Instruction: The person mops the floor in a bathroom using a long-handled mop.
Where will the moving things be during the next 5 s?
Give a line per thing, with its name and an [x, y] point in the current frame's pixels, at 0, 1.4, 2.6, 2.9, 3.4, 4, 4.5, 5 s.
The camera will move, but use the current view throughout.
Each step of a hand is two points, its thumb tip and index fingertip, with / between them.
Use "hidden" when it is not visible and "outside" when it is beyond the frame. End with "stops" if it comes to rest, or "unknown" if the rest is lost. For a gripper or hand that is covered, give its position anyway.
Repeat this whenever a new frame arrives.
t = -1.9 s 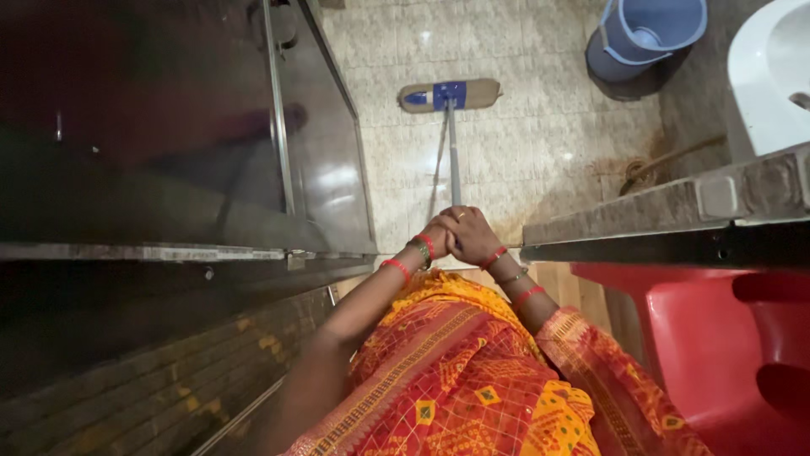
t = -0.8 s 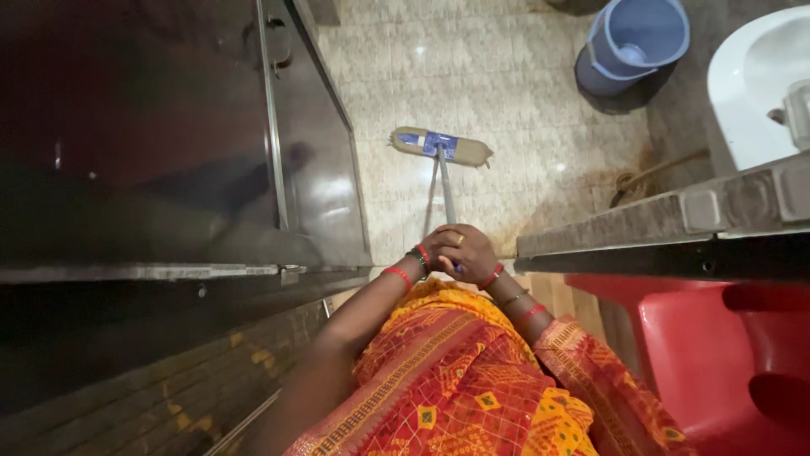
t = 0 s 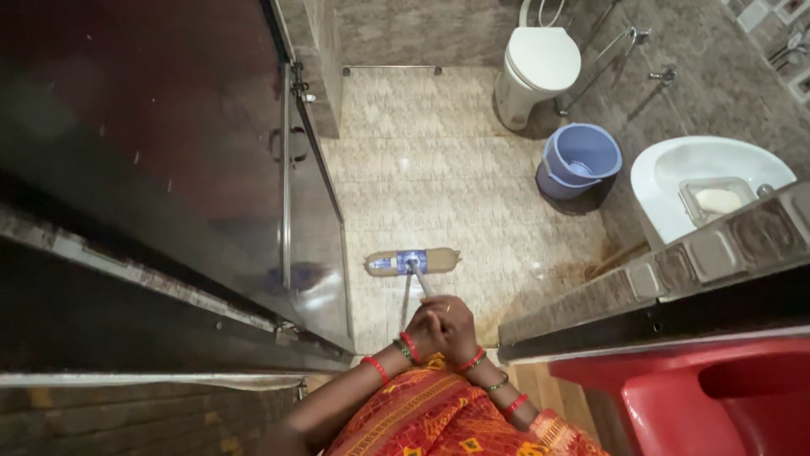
long-handled flat mop with blue and tan head: [415, 267] [409, 251] [421, 231] [421, 257] [427, 231] [432, 215] [429, 262] [437, 236]
left hand: [452, 328]/[454, 321] [432, 330]/[434, 319] [439, 324]/[439, 323] [444, 325]/[447, 305] [445, 321]/[450, 307] [449, 318]/[455, 306] [447, 323]/[448, 316] [453, 316]/[457, 310]
right hand: [430, 313]/[425, 315] [401, 318]/[391, 316] [410, 313]/[406, 305] [403, 316]/[403, 306] [408, 310]/[405, 305] [418, 309]/[413, 303] [416, 302]/[413, 302] [429, 292]/[423, 293]

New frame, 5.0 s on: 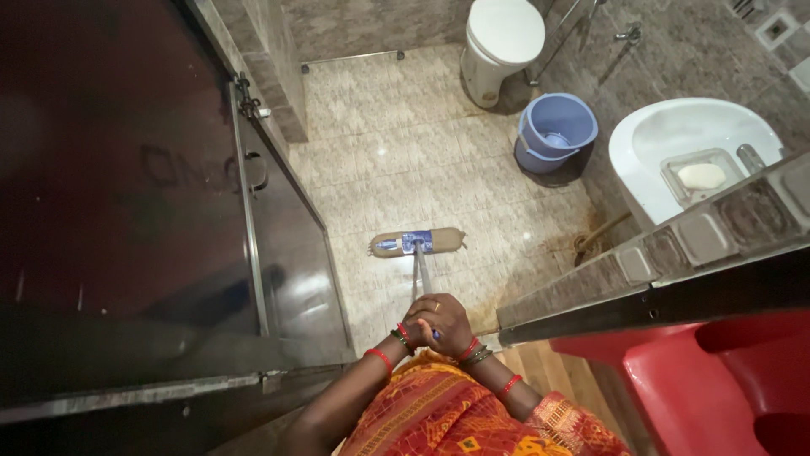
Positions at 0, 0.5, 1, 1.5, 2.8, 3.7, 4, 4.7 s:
long-handled flat mop with blue and tan head: [419, 251] [424, 212] [419, 273] [416, 274] [402, 289] [394, 221] [392, 246] [380, 267]
left hand: [448, 326]/[451, 319] [441, 323]/[445, 315] [444, 345]/[449, 327] [447, 349]/[452, 336] [427, 357]/[429, 345] [436, 322]/[435, 314] [448, 340]/[446, 335] [444, 335]/[437, 329]
right hand: [418, 317]/[412, 319] [422, 328]/[409, 315] [418, 342]/[410, 336] [416, 339]/[410, 342] [390, 383]/[406, 368] [408, 328]/[410, 321] [415, 335]/[423, 341] [414, 344]/[420, 346]

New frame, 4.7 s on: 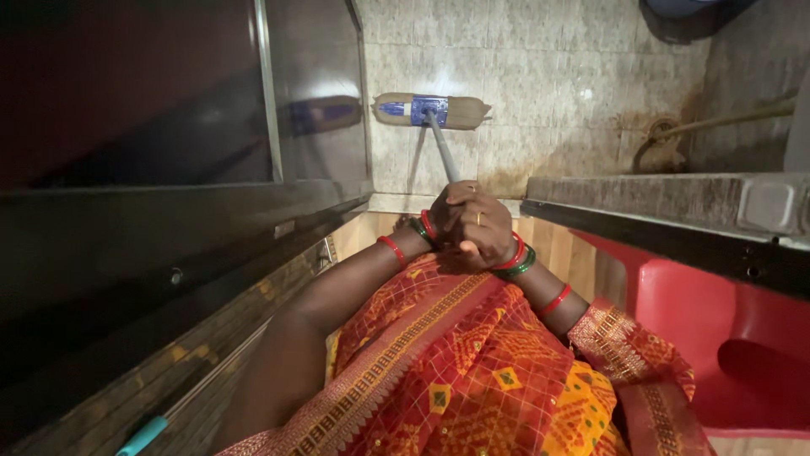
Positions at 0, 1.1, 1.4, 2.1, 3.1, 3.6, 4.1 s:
long-handled flat mop with blue and tan head: [434, 123] [441, 150] [434, 162] [419, 229] [444, 123] [442, 236] [444, 291]
left hand: [484, 220]/[478, 211] [483, 266]/[477, 255] [472, 272]/[464, 264] [459, 310]/[460, 302] [446, 243]/[450, 230] [453, 319]/[454, 304] [455, 363]/[457, 350]
right hand: [458, 245]/[461, 240] [451, 304]/[460, 290] [443, 314]/[447, 306] [430, 337]/[432, 339] [424, 259]/[429, 262] [422, 348]/[428, 348] [434, 426]/[439, 423]

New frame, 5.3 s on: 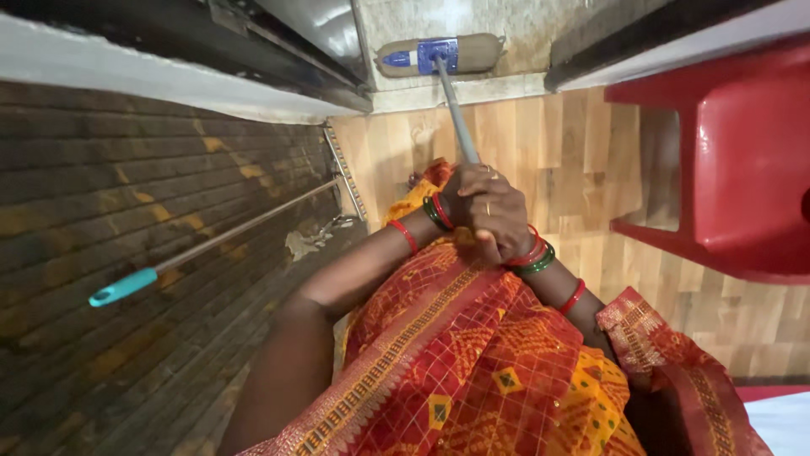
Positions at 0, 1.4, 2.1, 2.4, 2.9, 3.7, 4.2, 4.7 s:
long-handled flat mop with blue and tan head: [443, 71] outside [474, 118] [482, 88] [489, 30] [460, 111] [442, 94] outside
left hand: [503, 206]/[499, 199] [466, 112]/[463, 103] [509, 240]/[503, 224] [521, 233]/[519, 223] [503, 148]/[505, 138] [505, 213]/[501, 196] [494, 207]/[489, 202] [469, 127]/[475, 98]
right hand: [479, 228]/[483, 234] [428, 122]/[436, 128] [477, 250]/[490, 260] [500, 266]/[505, 263] [478, 152]/[485, 159] [477, 225]/[491, 233] [471, 256]/[480, 250] [443, 125]/[452, 130]

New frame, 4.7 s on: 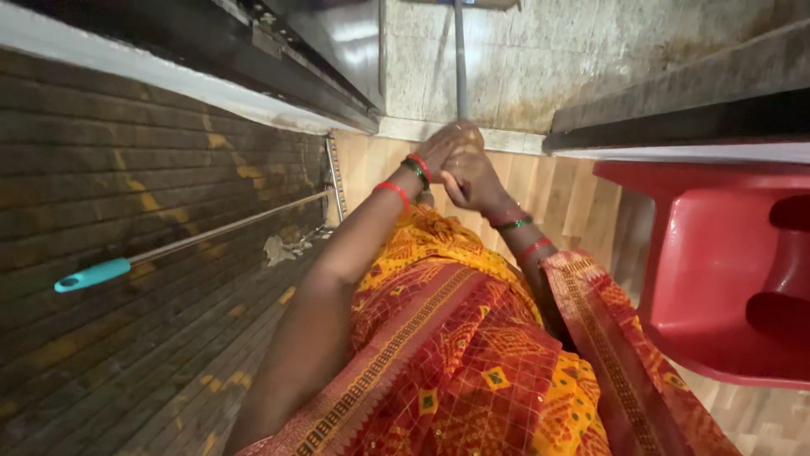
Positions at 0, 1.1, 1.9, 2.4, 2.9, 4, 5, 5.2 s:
long-handled flat mop with blue and tan head: [458, 25] [469, 132] outside outside outside outside outside outside
left hand: [466, 174]/[477, 149] [468, 260]/[479, 242] [489, 128]/[498, 114] [535, 130]/[547, 112] [559, 84]/[559, 76] [518, 109]/[512, 101] [522, 20]/[522, 9] [516, 20]/[517, 12]
right hand: [443, 175]/[451, 180] [431, 273]/[441, 278] [452, 131]/[465, 140] [502, 105]/[512, 123] [553, 44]/[559, 63] [503, 84]/[504, 101] outside/[506, 6] [490, 1]/[502, 16]

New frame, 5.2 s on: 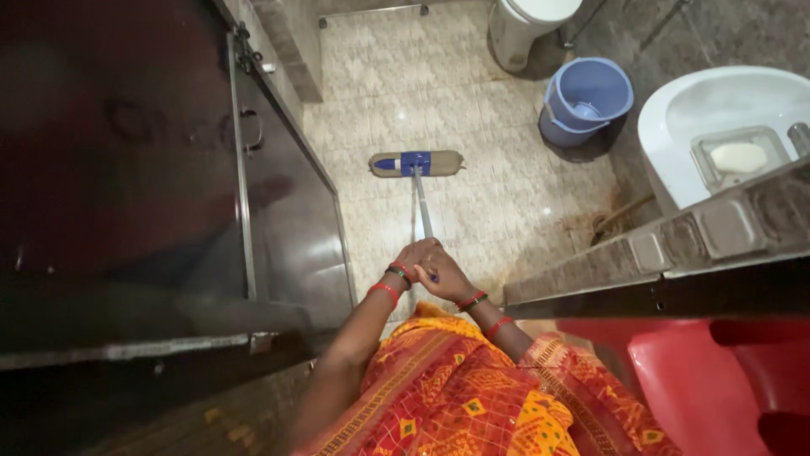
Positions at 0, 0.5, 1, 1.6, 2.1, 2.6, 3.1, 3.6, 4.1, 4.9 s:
long-handled flat mop with blue and tan head: [418, 175] [403, 237] [404, 206] [402, 169] [398, 225] [396, 202] [405, 157] [403, 212] [408, 227] [424, 155]
left hand: [441, 263]/[440, 257] [438, 306]/[436, 295] [446, 295]/[440, 291] [431, 266]/[436, 254] [432, 301]/[425, 250] [439, 275]/[439, 274] [424, 238]/[427, 225] [425, 293]/[418, 260] [447, 306]/[444, 301] [433, 258]/[429, 254]
right hand: [416, 268]/[428, 273] [410, 313]/[426, 320] [415, 302]/[428, 303] [400, 275]/[414, 279] [416, 281]/[423, 289] [413, 278]/[404, 268] [402, 246]/[398, 240] [414, 270]/[417, 273] [407, 315]/[420, 320] [405, 243]/[409, 251]

